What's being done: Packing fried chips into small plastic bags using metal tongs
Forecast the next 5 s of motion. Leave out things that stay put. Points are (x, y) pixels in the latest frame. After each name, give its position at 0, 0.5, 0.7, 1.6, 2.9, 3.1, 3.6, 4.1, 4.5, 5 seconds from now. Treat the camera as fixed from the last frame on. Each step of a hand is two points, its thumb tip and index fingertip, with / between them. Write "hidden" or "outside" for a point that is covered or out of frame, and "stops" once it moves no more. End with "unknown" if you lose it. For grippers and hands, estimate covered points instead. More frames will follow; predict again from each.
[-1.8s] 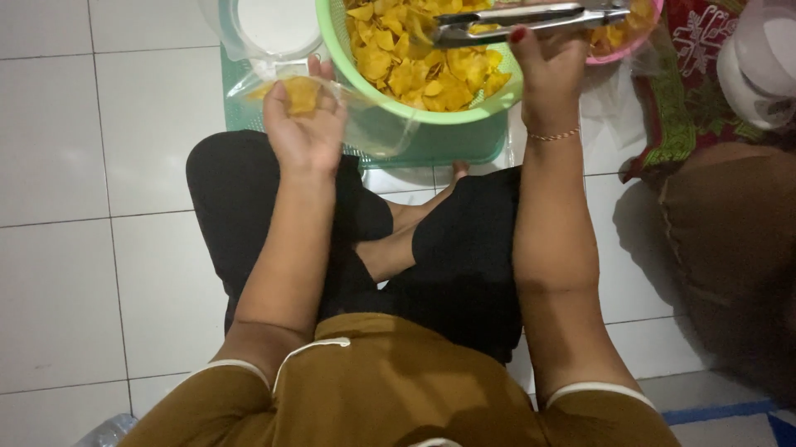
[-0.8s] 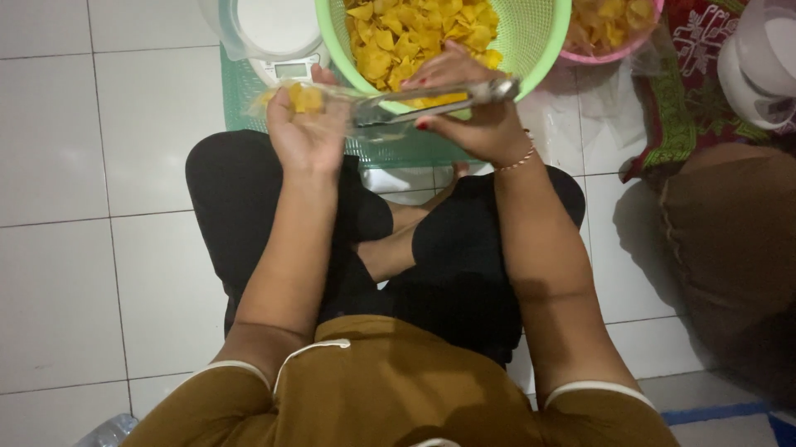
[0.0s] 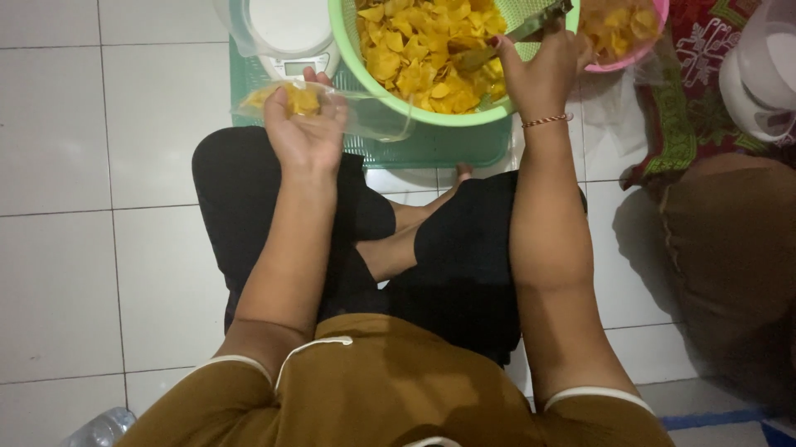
metal tongs: (520, 32) (536, 19) (537, 17) (547, 23) (531, 66) (579, 27) (584, 6) outside (542, 8) (517, 11)
small plastic bag of chips: (323, 107) (316, 105) (317, 105) (313, 105) (309, 93) (291, 61) (302, 23) (308, 28) stops
left hand: (284, 93)/(301, 71) (277, 92)/(288, 73) (278, 91)/(291, 72) (274, 92)/(285, 73) (277, 78)/(289, 47) (238, 23)/outside (266, 34)/(322, 26) (324, 121)/(301, 94) (331, 143)/(322, 113) (342, 155)/(345, 141)
right hand: (498, 37)/(524, 37) (518, 20)/(539, 21) (521, 19)/(547, 16) (545, 26)/(562, 28) (532, 81)/(549, 46) (608, 41)/(630, 21) (622, 20)/outside (635, 10)/outside (521, 10)/outside (491, 45)/outside

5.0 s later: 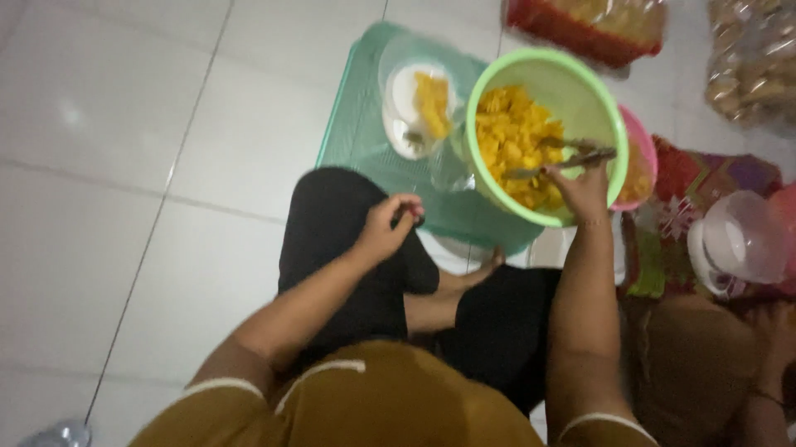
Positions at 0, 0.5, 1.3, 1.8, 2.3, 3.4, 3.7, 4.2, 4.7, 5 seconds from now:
metal tongs: (566, 159) (588, 152) (583, 157) (563, 156) (538, 157) (512, 191) (472, 178) (508, 192) (498, 185) (539, 178)
small plastic bag of chips: (435, 115) (435, 115) (435, 115) (435, 115) (435, 115) (435, 115) (435, 115) (435, 115) (443, 116) (457, 117)
left hand: (412, 213)/(421, 203) (406, 220)/(418, 211) (411, 224)/(422, 214) (420, 212)/(426, 198) (431, 208)/(435, 183) (424, 202)/(430, 176) (430, 205)/(439, 179) (425, 200)/(432, 171) stops
right hand: (542, 174)/(577, 149) (563, 159)/(586, 149) (560, 167)/(588, 147) (537, 163)/(561, 149) (509, 163)/(537, 145) (482, 194)/(502, 183) (453, 172)/(467, 164) (467, 207)/(505, 175) (475, 171)/(496, 171) (506, 172)/(539, 165)

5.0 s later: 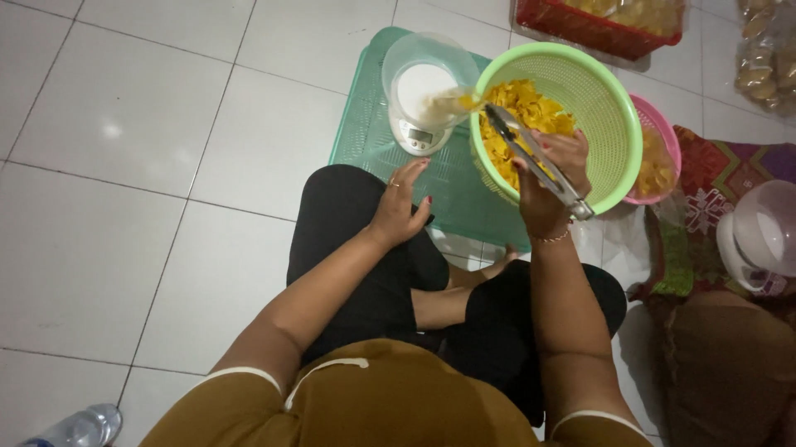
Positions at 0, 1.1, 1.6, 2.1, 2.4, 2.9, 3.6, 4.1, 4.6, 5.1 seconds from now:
metal tongs: (539, 164) hidden hidden hidden (573, 239) (552, 234) (629, 223) (499, 183) (460, 218) (486, 210)
empty clear plastic bag: hidden hidden hidden hidden hidden hidden (639, 214) (465, 222) (415, 209) (391, 192)
left hand: (427, 195)/(426, 162) (413, 203)/(422, 188) (409, 198)/(422, 188) (407, 202)/(418, 194) (411, 207)/(423, 197) (415, 208)/(426, 199) (415, 210)/(425, 205) (420, 221)/(437, 182) (393, 149)/(403, 144) (334, 124)/(349, 115)

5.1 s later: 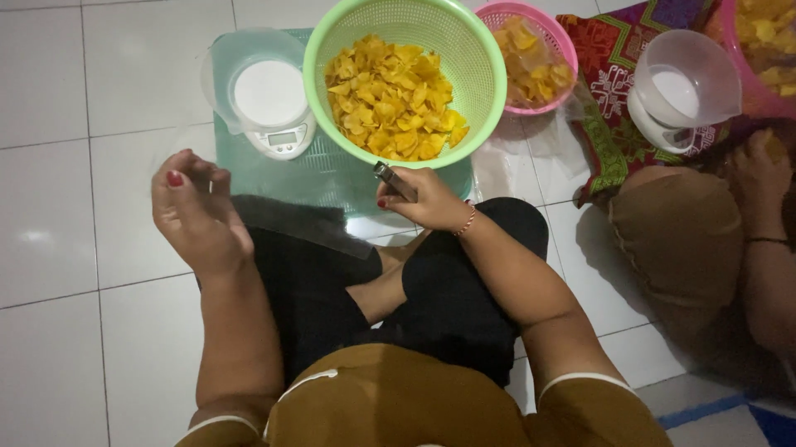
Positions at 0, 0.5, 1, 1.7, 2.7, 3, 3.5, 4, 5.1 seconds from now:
metal tongs: (396, 181) (398, 170) (393, 193) (387, 188) (388, 215) (385, 218) (381, 224) (378, 225) (378, 232)
empty clear plastic bag: (274, 211) (311, 221) (369, 249) (367, 252) (368, 252) (368, 257) (371, 257) (364, 261) (371, 258)
left hand: (169, 173)/(187, 154) (284, 183)/(286, 185) (369, 222)/(360, 225) (363, 234)/(354, 235) (369, 244)/(355, 233) (368, 245)/(357, 237) outside/(506, 319) (424, 340)/(497, 251) (464, 295)/(503, 280)
right hand: (380, 204)/(377, 198) (377, 194)/(376, 181) (378, 229)/(374, 205) (370, 225)/(370, 198) (386, 244)/(374, 220) (385, 237)/(379, 230) (398, 238)/(385, 229) (397, 235)/(382, 230) (402, 245)/(381, 229)

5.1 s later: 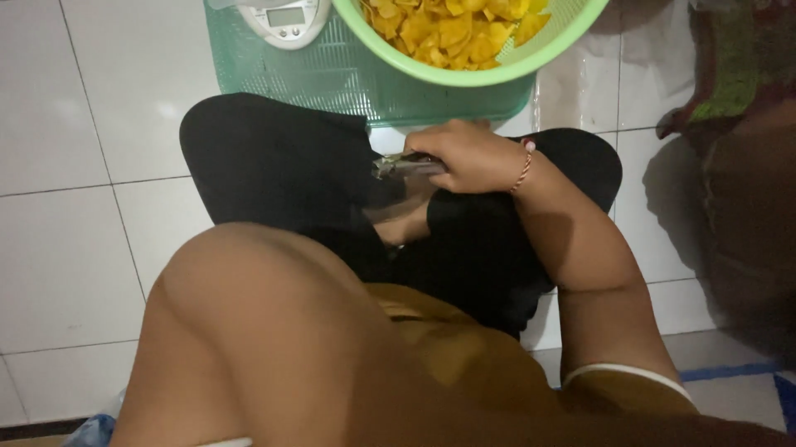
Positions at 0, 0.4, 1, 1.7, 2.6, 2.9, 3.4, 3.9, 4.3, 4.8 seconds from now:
metal tongs: (408, 164) (408, 163) (451, 95) (402, 174) (410, 143) (435, 115) (429, 131) (491, 43) outside outside
empty clear plastic bag: (397, 197) (397, 201) (302, 102) (221, 73) (279, 100) (272, 77) (301, 87) (292, 62) (293, 6) (306, 21)
left hand: (528, 373)/(599, 353) (544, 372)/(587, 377) (327, 138)/(326, 80) (309, 104)/(254, 48) (303, 104)/(272, 22) (298, 87)/outside (314, 103)/(284, 13) (258, 62)/(251, 17) outside (267, 15)/outside
right hand: (437, 184)/(413, 161) (443, 173)/(418, 158) (427, 96)/(410, 76) (396, 182)/(379, 150) (391, 174)/(357, 122) (423, 130)/(377, 97) (426, 148)/(381, 104) outside outside outside

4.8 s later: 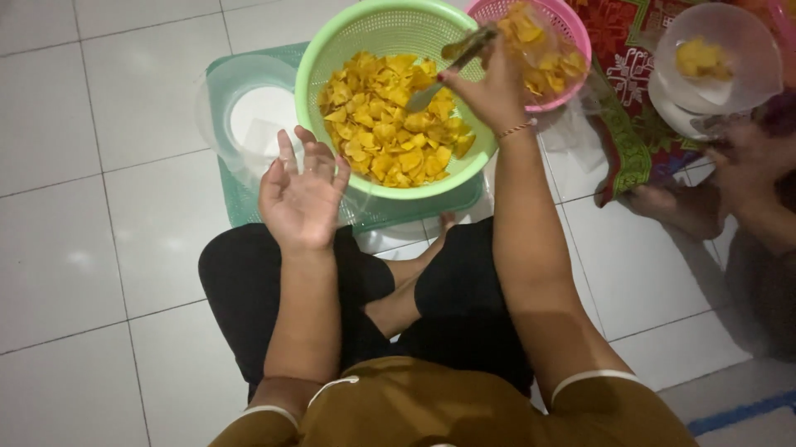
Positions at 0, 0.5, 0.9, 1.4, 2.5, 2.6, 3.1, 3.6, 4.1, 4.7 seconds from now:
metal tongs: (455, 65) (473, 60) (447, 71) (444, 76) (493, 68) (497, 68) (497, 68) (497, 84) (488, 108) (482, 137)
empty clear plastic bag: (306, 165) (308, 168) (310, 170) (307, 167) (320, 176) stops
yellow fried chip: hidden hidden hidden hidden (417, 66) (417, 65) (408, 66) (390, 83) (373, 124) (364, 167)
left hand: (281, 166)/(282, 134) (283, 168)/(286, 136) (283, 169)/(288, 139) (284, 171)/(288, 140) (294, 173)/(301, 144) stops
right hand: (441, 80)/(474, 29) (459, 72)/(467, 47) (443, 88)/(440, 59) (436, 89)/(436, 66) (461, 79)/(483, 56) (465, 80)/(488, 55) (469, 85)/(494, 56) (475, 100)/(501, 70) (469, 130)/(490, 98) (463, 164)/(476, 133)

